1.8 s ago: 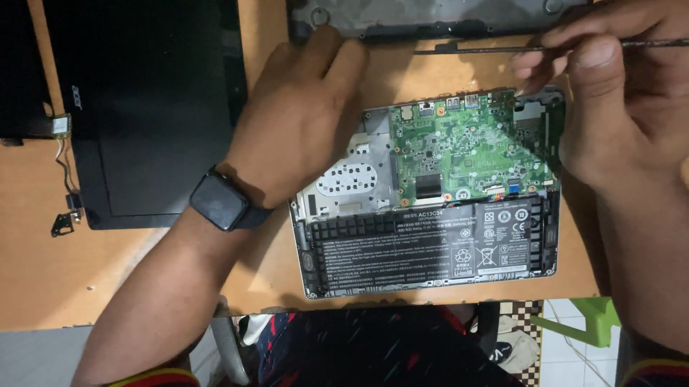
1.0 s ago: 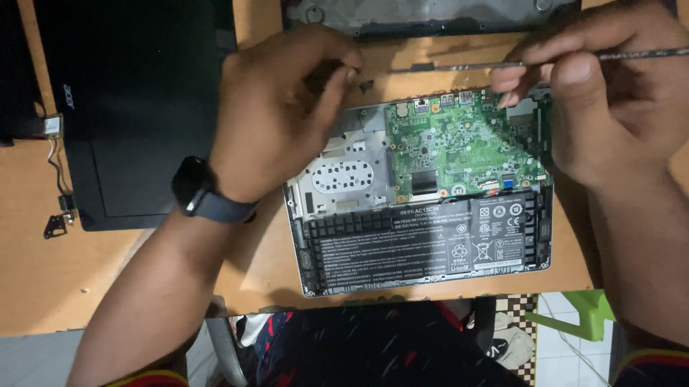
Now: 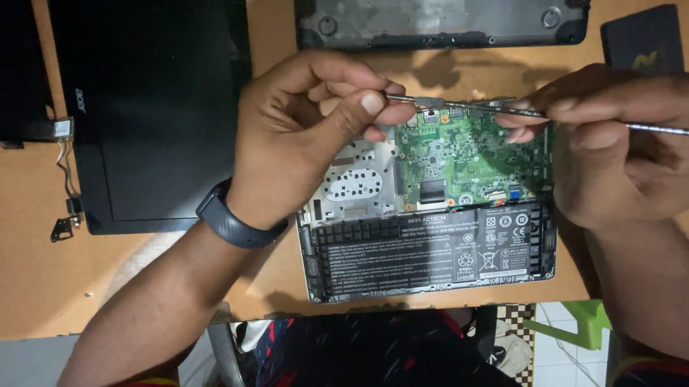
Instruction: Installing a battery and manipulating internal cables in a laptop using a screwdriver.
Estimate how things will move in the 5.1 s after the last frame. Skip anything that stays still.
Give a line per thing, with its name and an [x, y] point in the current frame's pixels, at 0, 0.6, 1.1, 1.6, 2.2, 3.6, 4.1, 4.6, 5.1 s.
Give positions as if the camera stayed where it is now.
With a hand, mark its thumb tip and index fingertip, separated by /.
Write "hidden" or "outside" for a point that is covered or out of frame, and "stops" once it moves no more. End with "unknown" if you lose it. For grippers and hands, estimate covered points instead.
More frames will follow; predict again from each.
long red-handled screwdriver: [598, 123] [627, 95] outside outside outside outside outside outside outside
tiny screw: [384, 95] [411, 127] hidden hidden hidden hidden hidden hidden hidden
left hand: [378, 101]/[377, 89] [402, 135]/[401, 124] [516, 259]/[516, 258] [528, 222]/[593, 231] [537, 225]/[528, 243] [541, 232]/[520, 240] [551, 237]/[575, 238] [548, 236]/[585, 238] [543, 237]/[550, 232]
right hand: [595, 135]/[565, 108] [620, 110]/[574, 96] [683, 291]/[648, 243] [684, 245]/[648, 247] [663, 246]/[636, 246] [620, 263]/[613, 250] [610, 262]/[617, 249] [612, 261]/[627, 250] [585, 257]/[630, 254]

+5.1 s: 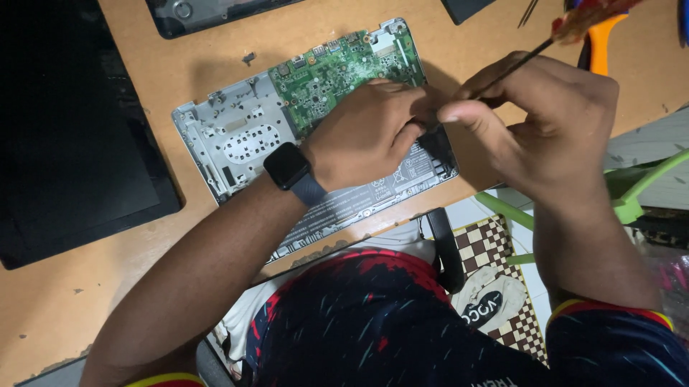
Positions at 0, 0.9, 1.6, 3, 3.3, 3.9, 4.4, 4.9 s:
long red-handled screwdriver: [533, 54] [543, 87] [657, 151] [657, 97] [655, 90] [596, 67] [582, 68] [579, 70]
left hand: [422, 125]/[429, 121] [445, 132]/[453, 117] [454, 161]/[458, 152] [443, 137]/[440, 137] [425, 137]/[440, 113] [411, 116]/[415, 105] [410, 115]/[416, 107] [411, 116]/[418, 111]
right hand: [435, 112]/[469, 99] [428, 130]/[477, 116] [649, 151]/[624, 135] [549, 108]/[544, 110] [560, 97]/[552, 99] [499, 84]/[496, 103] [480, 93]/[488, 107] [473, 97]/[486, 106]

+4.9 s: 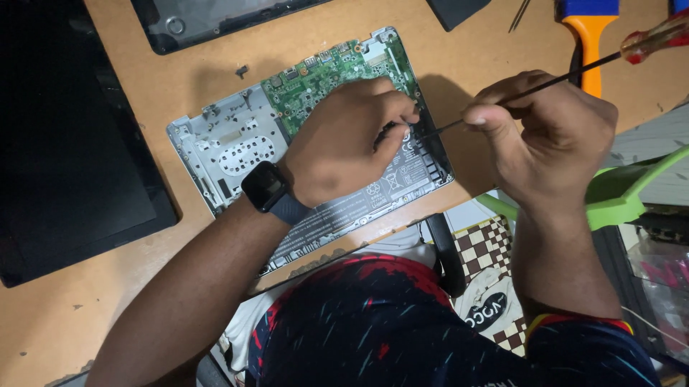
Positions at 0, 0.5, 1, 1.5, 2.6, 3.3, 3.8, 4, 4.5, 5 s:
long red-handled screwdriver: [565, 76] [561, 87] [550, 66] [546, 67] [559, 71] [571, 84] [631, 95] [586, 130] [573, 126] [565, 132]
left hand: [403, 125]/[410, 119] [443, 141]/[435, 128] [462, 128]/[446, 124] [460, 124]/[450, 131] [472, 125]/[457, 123] [456, 117]/[465, 131] [410, 176]/[389, 88] [413, 237]/[415, 184] [417, 219]/[408, 171] [409, 215]/[408, 176]
right hand: [462, 105]/[475, 113] [435, 129]/[477, 121] [457, 110]/[483, 100] [472, 114]/[478, 97] [490, 102]/[487, 90] [483, 102]/[486, 103] [594, 82]/[569, 86] [565, 111]/[538, 109] [583, 117]/[548, 123] [585, 127]/[555, 132]

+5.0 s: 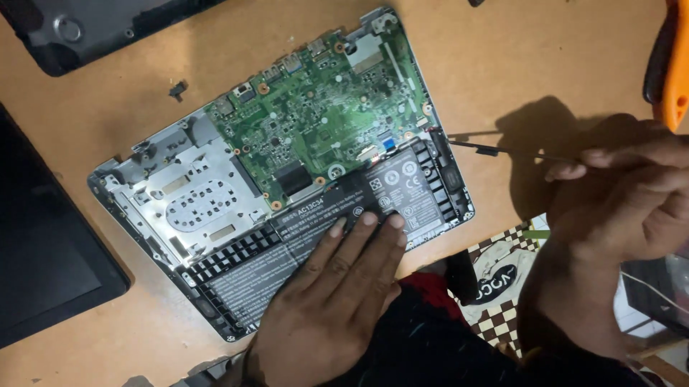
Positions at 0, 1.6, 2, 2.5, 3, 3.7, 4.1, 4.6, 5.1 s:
long red-handled screwdriver: [630, 167] [585, 44] [603, 57] [673, 116] outside [634, 88] [565, 83] [558, 91] [643, 134]
left hand: [406, 286]/[404, 237] [210, 380]/[169, 335] [214, 369]/[169, 332] [210, 373]/[184, 344] [228, 349]/[208, 316] outside/[182, 340] [44, 323]/[29, 306] [121, 118]/[103, 126] [138, 91]/[134, 91]
right hand: [663, 166]/[612, 162] [604, 71]/[588, 60] [656, 87]/[626, 92] [668, 105]/[654, 104] outside/[655, 118] [657, 81]/[651, 90] [556, 110]/[545, 87] [587, 100]/[572, 81] [630, 131]/[615, 127]

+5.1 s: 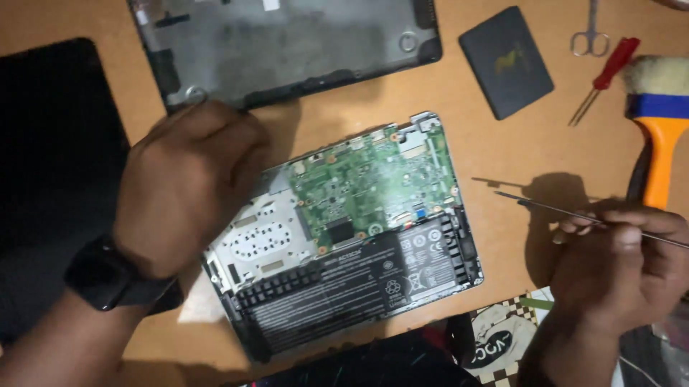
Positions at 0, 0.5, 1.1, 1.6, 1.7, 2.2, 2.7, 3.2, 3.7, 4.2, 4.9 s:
long red-handled screwdriver: [635, 231] [654, 236] [632, 205] [608, 298] [556, 346] outside outside [467, 377] [483, 316] [501, 325] [505, 330]
tiny screw: hidden hidden [140, 296] outside outside outside outside hidden hidden hidden hidden
left hand: [259, 146]/[256, 146] [248, 135]/[245, 141] [133, 294]/[122, 315] outside outside outside outside [293, 373]/[300, 371] [320, 370]/[339, 354] [324, 381]/[343, 360] [329, 370]/[331, 356]
right hand: [625, 228]/[613, 221] [626, 224]/[614, 217] [653, 212]/[639, 205] [597, 289]/[592, 284] [526, 337]/[533, 323] outside outside [388, 363]/[400, 350] [428, 316]/[430, 310] [432, 321]/[437, 314] [438, 322]/[441, 315]

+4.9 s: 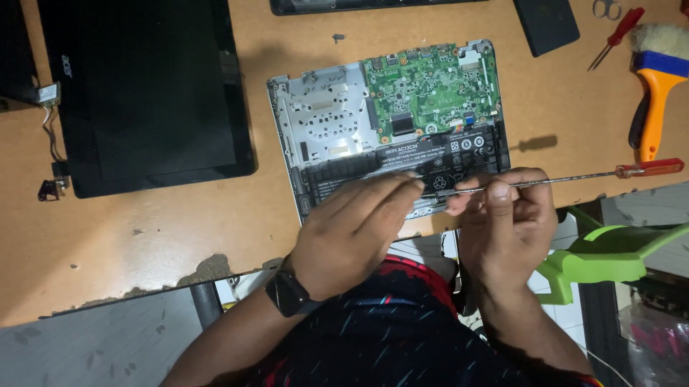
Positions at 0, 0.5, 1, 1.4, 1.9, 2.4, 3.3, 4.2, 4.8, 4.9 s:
long red-handled screwdriver: [558, 181] [680, 161] [665, 127] [656, 125] [653, 117] [655, 98] [668, 80] [687, 78] [682, 77] [678, 70]
left hand: [412, 204]/[418, 186] [353, 219]/[354, 191] [354, 214]/[355, 189] [356, 213]/[356, 190] [356, 213]/[356, 189] [422, 181]/[433, 150] [637, 96]/[655, 91] outside/[648, 90] [679, 68]/[644, 92] [680, 67]/[644, 91]
right hand: [498, 183]/[497, 186] [620, 144]/[628, 151] [586, 118]/[596, 124] [576, 119]/[587, 124] [549, 118]/[552, 126] [531, 104]/[541, 130] [549, 123]/[555, 137] [580, 102]/[583, 145] [568, 114]/[563, 144] [559, 110]/[559, 132]

